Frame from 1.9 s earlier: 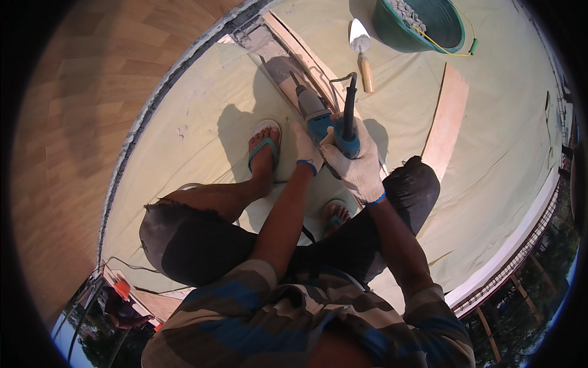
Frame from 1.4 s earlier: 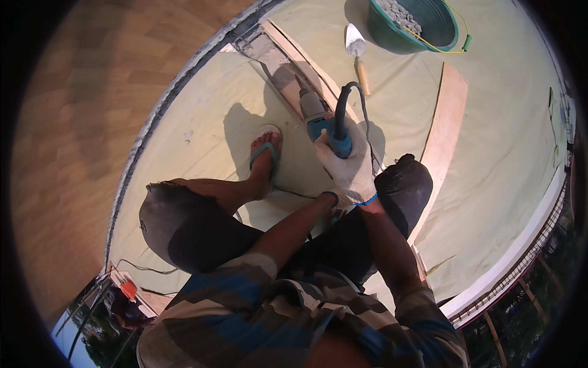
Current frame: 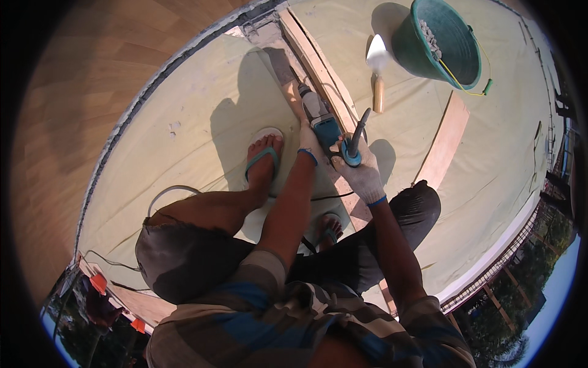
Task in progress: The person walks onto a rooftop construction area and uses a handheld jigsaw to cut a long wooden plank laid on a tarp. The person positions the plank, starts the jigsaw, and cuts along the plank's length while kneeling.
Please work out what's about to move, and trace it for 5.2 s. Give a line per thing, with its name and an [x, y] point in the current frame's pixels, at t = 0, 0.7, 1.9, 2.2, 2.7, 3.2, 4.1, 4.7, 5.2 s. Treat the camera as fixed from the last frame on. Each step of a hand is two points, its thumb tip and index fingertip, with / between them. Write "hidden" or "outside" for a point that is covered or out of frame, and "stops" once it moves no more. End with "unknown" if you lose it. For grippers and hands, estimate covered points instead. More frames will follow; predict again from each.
teal corded rotary hammer drill: [328, 131] [306, 101] [298, 57] [274, 40] [285, 15] [288, 20] [284, 18] [285, 15] [289, 19]
left hand: [305, 118]/[324, 115] [290, 96]/[307, 94] [280, 66]/[301, 62] [336, 124]/[332, 117] [359, 217]/[339, 211] [386, 201]/[391, 190] [374, 211]/[379, 204] [388, 240]/[394, 239] [357, 264]/[364, 264]
right hand: [335, 158]/[342, 136] [315, 128]/[321, 114] [299, 58]/[304, 54] [266, 48]/[275, 43] [279, 16]/[283, 14] [285, 12]/[293, 12] [288, 15]/[298, 13] [287, 19]/[298, 14] [293, 20]/[306, 15]

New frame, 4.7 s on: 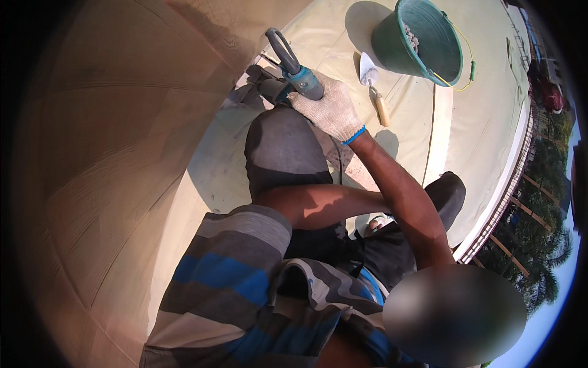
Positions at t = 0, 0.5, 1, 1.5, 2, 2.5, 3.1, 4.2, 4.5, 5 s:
teal corded rotary hammer drill: [288, 89] [292, 91] [292, 93] [295, 94] [286, 103] [289, 102] [262, 87] [279, 97] [280, 101] [261, 104]
left hand: [430, 242]/[432, 236] [417, 268]/[419, 263] [394, 295]/[394, 284] [397, 276]/[394, 259] outside [259, 118]/[254, 110] [242, 89]/[254, 79] [254, 109]/[270, 92] [250, 107]/[272, 85] [243, 123]/[264, 82]
right hand: [294, 97]/[298, 81] [300, 95]/[304, 76] [302, 96]/[303, 80] [296, 87]/[299, 76] [286, 90]/[289, 76] [283, 85]/[285, 77] [261, 96]/[267, 86] [308, 117]/[303, 93] [311, 77]/[281, 74] [297, 113]/[300, 89]

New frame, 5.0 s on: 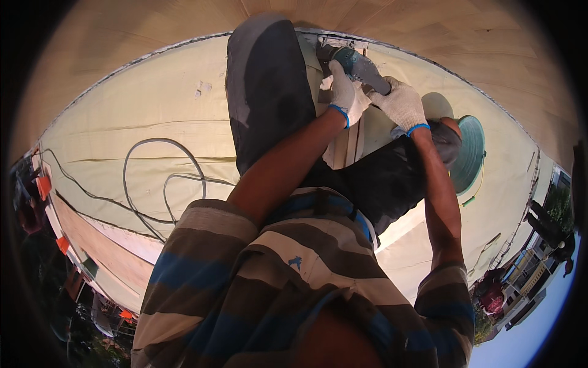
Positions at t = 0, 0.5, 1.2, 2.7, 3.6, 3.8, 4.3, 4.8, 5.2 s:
teal corded rotary hammer drill: [355, 65] [385, 60] [372, 78] [361, 83] [359, 81] [361, 81] [358, 75] [353, 82] [357, 86]
left hand: [333, 60]/[367, 62] [376, 61]/[383, 71] [345, 62]/[368, 73] [326, 73]/[357, 71] [322, 69]/[357, 66] [323, 70]/[358, 68] [321, 67]/[355, 64] [319, 73]/[350, 72] [324, 75]/[353, 76]
right hand: [370, 91]/[380, 87] [383, 75]/[377, 75] [369, 100]/[366, 109] [360, 111]/[360, 111] [360, 115]/[361, 112] [360, 114]/[361, 113] [357, 106]/[358, 110] [354, 114]/[355, 114] [357, 117]/[359, 117]

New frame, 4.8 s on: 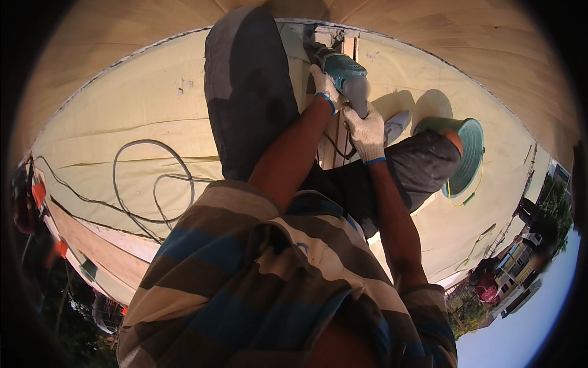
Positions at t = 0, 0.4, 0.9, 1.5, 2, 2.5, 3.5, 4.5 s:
teal corded rotary hammer drill: [345, 73] [350, 77] [344, 77] [340, 76] [339, 72] [343, 75] [350, 65] [348, 51]
left hand: [309, 63]/[342, 61] [314, 64]/[345, 65] [305, 67]/[339, 63] [306, 66]/[339, 65] [304, 65]/[336, 61] [311, 68]/[344, 66] [311, 57]/[347, 53] [315, 50]/[329, 49]
right hand: [345, 109]/[347, 108] [349, 112]/[351, 111] [346, 116]/[350, 111] [344, 110]/[347, 104] [341, 106]/[348, 98] [348, 110]/[352, 103] [350, 100]/[352, 101] [352, 73]/[353, 83]

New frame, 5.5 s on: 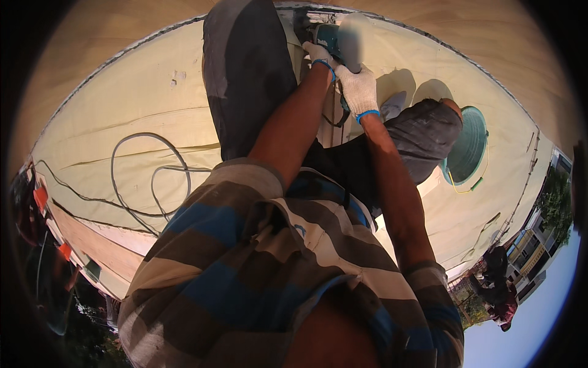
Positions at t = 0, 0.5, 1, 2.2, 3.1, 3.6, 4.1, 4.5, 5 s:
teal corded rotary hammer drill: [338, 40] [338, 33] [319, 47] [331, 37] [322, 47] [341, 45] [345, 44] [344, 28] [333, 24]
left hand: [298, 40]/[320, 38] [304, 39]/[322, 34] [291, 50]/[318, 37] [296, 40]/[321, 30] [294, 53]/[320, 40] [302, 41]/[336, 33] [305, 42]/[339, 36] [304, 33]/[333, 23] [295, 29]/[324, 18]
right hand: [338, 66]/[340, 74] [339, 54]/[344, 61] [328, 76]/[336, 70] [337, 64]/[343, 68] [329, 72]/[337, 64] [353, 82]/[356, 76] [361, 80]/[362, 78] [364, 57]/[366, 64] [349, 46]/[355, 51]

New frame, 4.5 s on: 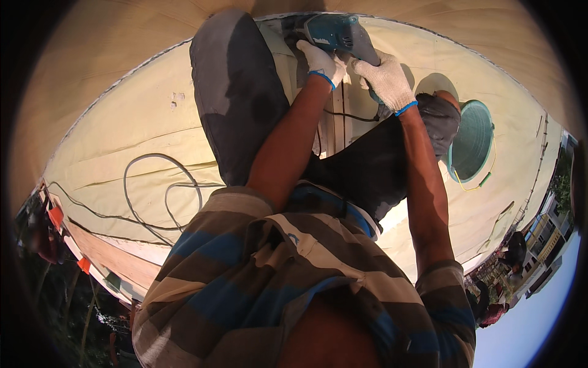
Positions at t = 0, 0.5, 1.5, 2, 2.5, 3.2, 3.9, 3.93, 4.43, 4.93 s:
teal corded rotary hammer drill: [334, 33] [323, 29] [343, 50] [326, 41] [322, 43] [347, 54] [337, 38] [336, 37] [342, 33] [334, 33]
left hand: [296, 41]/[325, 27] [288, 38]/[315, 22] [294, 48]/[327, 35] [290, 46]/[318, 27] [292, 53]/[314, 39] [302, 53]/[333, 39] [294, 37]/[324, 28] [295, 37]/[324, 28] [300, 35]/[323, 27] [296, 33]/[316, 27]
right hand: [356, 63]/[360, 69] [339, 54]/[348, 57] [361, 88]/[360, 88] [346, 71]/[353, 72] [339, 74]/[349, 85] [361, 88]/[359, 90] [342, 66]/[346, 74] [343, 65]/[346, 75] [345, 55]/[350, 70] [338, 55]/[345, 69]

